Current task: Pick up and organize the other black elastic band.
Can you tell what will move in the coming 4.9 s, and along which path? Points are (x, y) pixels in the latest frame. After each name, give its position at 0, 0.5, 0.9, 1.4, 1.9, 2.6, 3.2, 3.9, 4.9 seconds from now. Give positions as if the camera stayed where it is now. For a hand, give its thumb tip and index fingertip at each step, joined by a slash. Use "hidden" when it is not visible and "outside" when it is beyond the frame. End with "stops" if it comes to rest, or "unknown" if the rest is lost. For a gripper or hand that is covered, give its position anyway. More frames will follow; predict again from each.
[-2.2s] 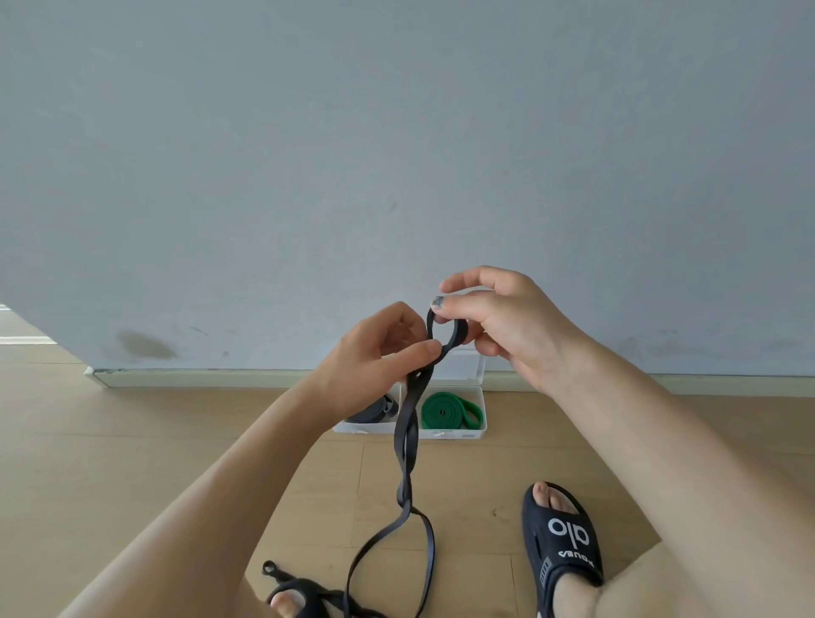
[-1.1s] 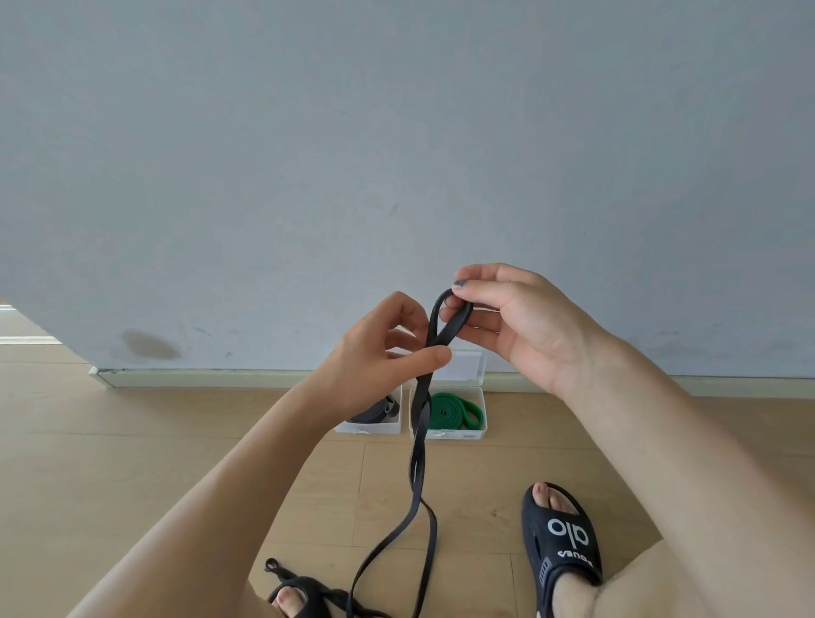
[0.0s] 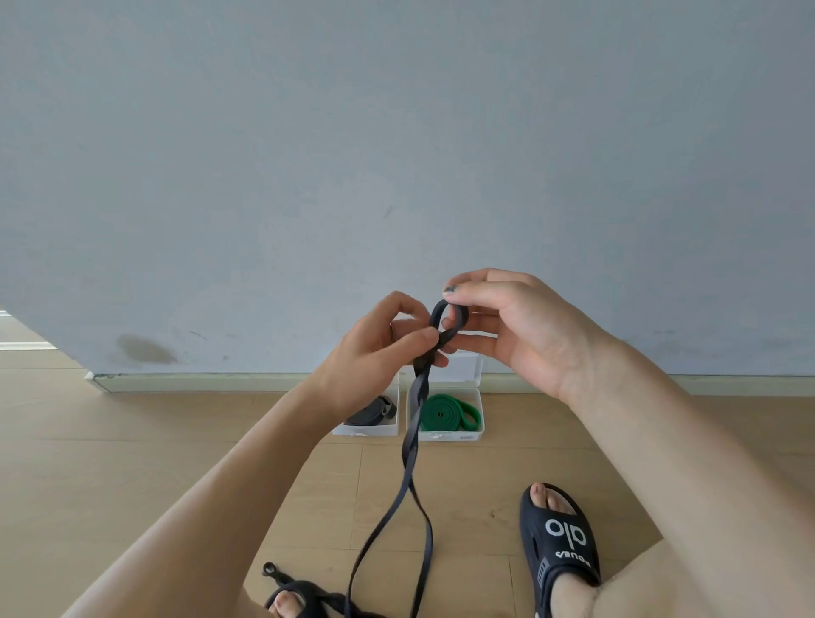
long black elastic band: (411, 442) (428, 452) (386, 451) (420, 457) (405, 446) (415, 462) (427, 462) (432, 469) (417, 483)
left hand: (431, 333)/(427, 335) (424, 325)/(422, 330) (413, 324)/(390, 325) (407, 327)/(390, 341) (359, 300)/(335, 336) (335, 279)/(318, 328) (417, 410)/(403, 418) (429, 361)/(400, 365) (440, 361)/(429, 363)
right hand: (447, 297)/(442, 295) (448, 317)/(445, 294) (436, 323)/(439, 301) (441, 332)/(435, 330) (457, 369)/(470, 359) (479, 318)/(483, 362) (452, 318)/(443, 351) (437, 333)/(433, 341) (451, 305)/(471, 313)

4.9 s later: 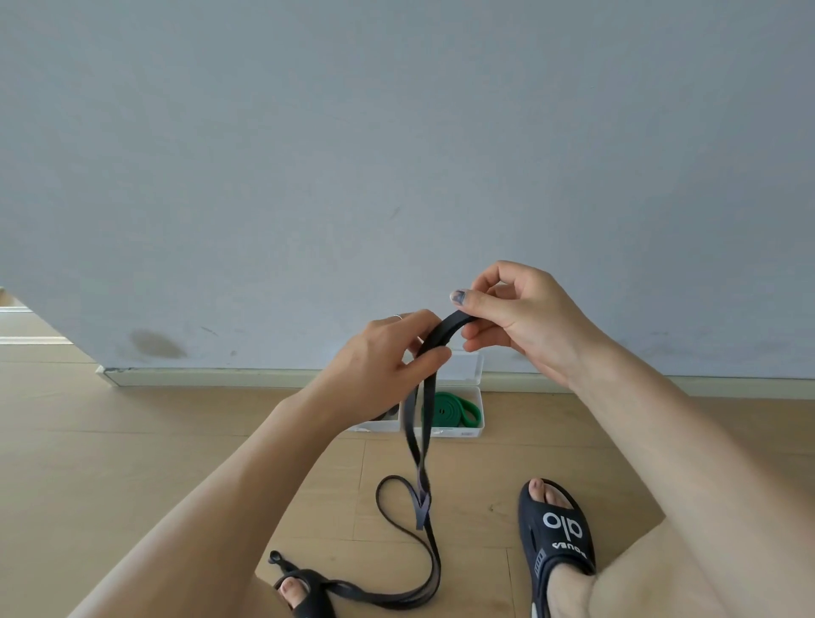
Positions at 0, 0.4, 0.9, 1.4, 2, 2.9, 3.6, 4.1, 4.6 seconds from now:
long black elastic band: (422, 461) (434, 448) (415, 448) (390, 448) (420, 449) (421, 438) (421, 438) (451, 421) (447, 419)
left hand: (444, 349)/(434, 351) (444, 338)/(434, 345) (418, 316)/(434, 349) (423, 339)/(423, 371) (436, 348)/(440, 372) (432, 346)/(424, 372) (430, 333)/(422, 332) (442, 360)/(441, 372) (446, 351)/(444, 370)
right hand: (455, 297)/(473, 305) (457, 292)/(478, 301) (466, 291)/(480, 297) (415, 313)/(406, 313) (448, 295)/(460, 310) (464, 281)/(473, 296) (428, 300)/(432, 330) (460, 280)/(459, 290) (470, 269)/(472, 279)

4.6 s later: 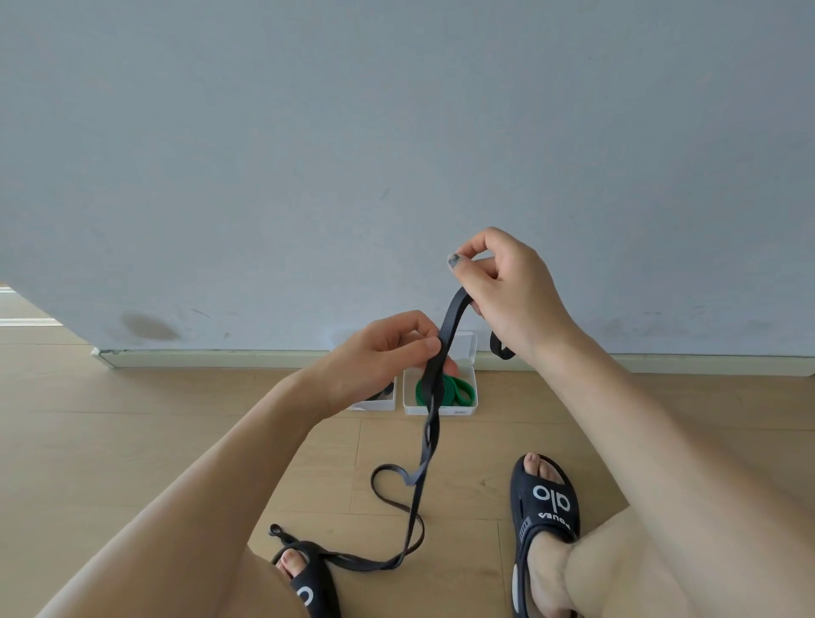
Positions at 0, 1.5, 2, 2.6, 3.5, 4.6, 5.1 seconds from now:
long black elastic band: (434, 408) (407, 391) (411, 393) (399, 378) (373, 382) (382, 384) (344, 408)
left hand: (434, 340)/(432, 359) (411, 330)/(417, 353) (418, 335)/(414, 353) (411, 336)/(425, 345) (404, 327)/(424, 334) (391, 365)/(398, 368) (377, 354)/(371, 353)
right hand: (458, 256)/(461, 266) (461, 252)/(470, 263) (476, 248)/(481, 261) (485, 251)/(488, 259) (451, 282)/(441, 310) (413, 304)/(429, 302) (424, 300)/(426, 299)

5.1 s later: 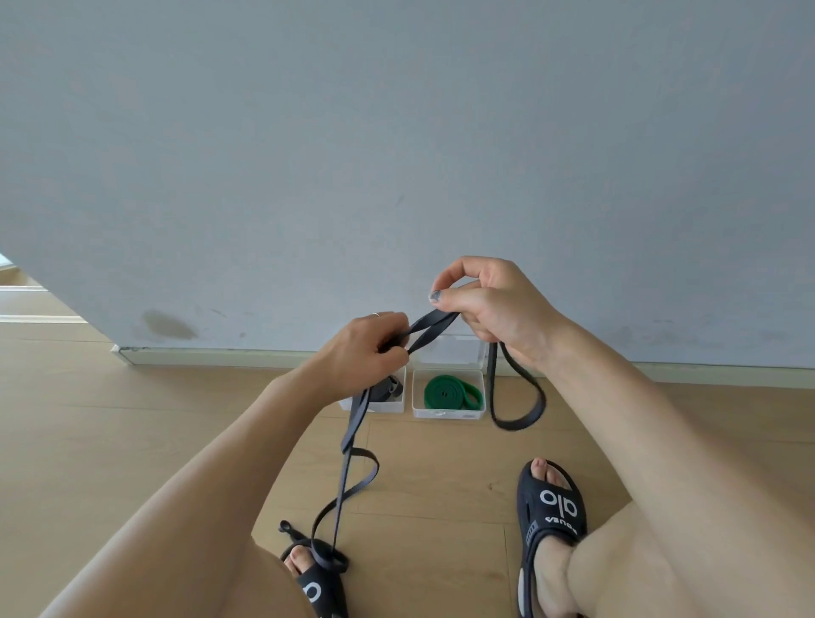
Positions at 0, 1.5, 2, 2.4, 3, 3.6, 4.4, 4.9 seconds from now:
long black elastic band: (360, 401) (458, 371) (444, 371) (424, 367) (398, 377) (381, 404) (384, 382) (368, 404)
left hand: (391, 351)/(387, 350) (356, 318)/(304, 350) (398, 396)/(416, 363) (426, 331)/(434, 348) (418, 339)/(418, 356) (413, 321)/(422, 352) (405, 327)/(412, 360) (408, 334)/(409, 366)
right hand: (439, 300)/(441, 299) (507, 259)/(509, 250) (455, 311)/(447, 313) (439, 313)/(432, 318) (433, 316)/(431, 322) (444, 299)/(443, 308) (418, 299)/(451, 342) (441, 298)/(438, 343)

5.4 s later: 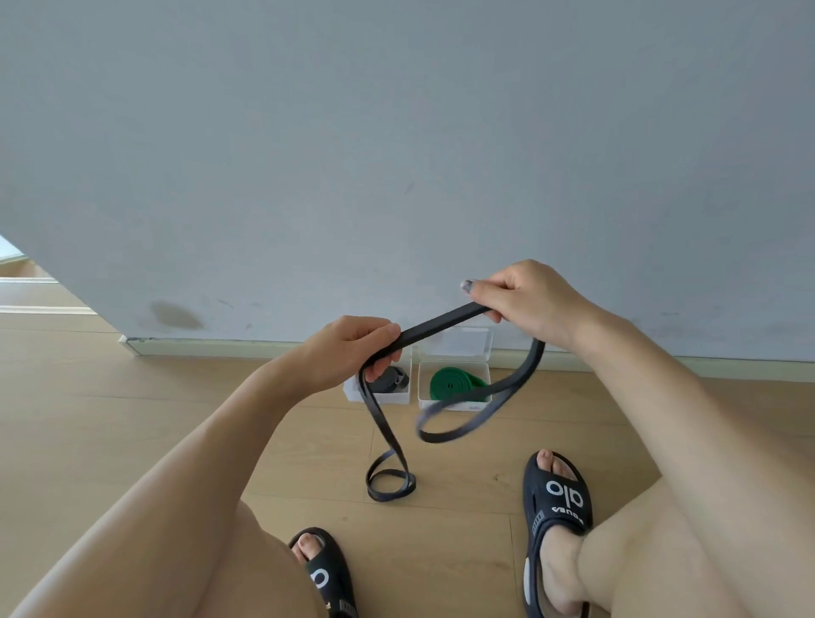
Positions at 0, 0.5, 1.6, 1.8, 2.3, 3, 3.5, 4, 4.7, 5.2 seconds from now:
long black elastic band: (420, 331) (393, 394) (413, 371) (409, 367) (438, 336) (449, 346) (425, 345) (454, 347) (448, 332) (462, 416)
left hand: (395, 324)/(388, 362) (428, 322)/(433, 357) (415, 345)/(411, 363) (419, 343)/(411, 363) (414, 337)/(413, 375) (391, 340)/(393, 374) (409, 333)/(397, 373) (375, 339)/(372, 373) (379, 344)/(363, 382) (406, 347)/(399, 374)
right hand: (464, 282)/(503, 318) (414, 298)/(442, 348) (424, 331)/(462, 350) (425, 328)/(462, 348) (447, 302)/(477, 330) (478, 325)/(489, 344) (419, 319)/(456, 352) (466, 316)/(483, 356) (456, 307)/(492, 334) (410, 310)/(406, 366)

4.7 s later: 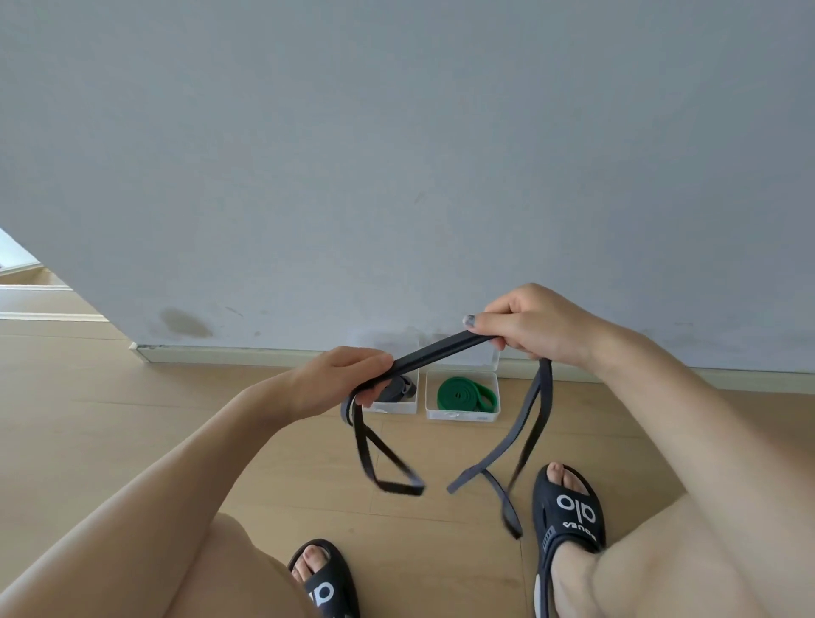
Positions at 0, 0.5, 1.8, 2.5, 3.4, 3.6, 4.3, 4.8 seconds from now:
long black elastic band: (458, 342) (473, 428) (449, 440) (510, 420) (524, 417) (514, 422) (519, 419) (497, 418)
left hand: (389, 353)/(372, 392) (416, 357)/(409, 384) (426, 359)/(413, 406) (400, 359)/(373, 405) (381, 381)/(371, 373) (381, 369)/(375, 370) (369, 337)/(389, 344) (381, 330)/(386, 332)
right hand: (467, 317)/(504, 345) (420, 319)/(415, 375) (402, 347)/(417, 393) (431, 354)/(457, 391) (449, 347)/(472, 367) (454, 345)/(476, 365) (461, 332)/(482, 355) (432, 349)/(448, 384)

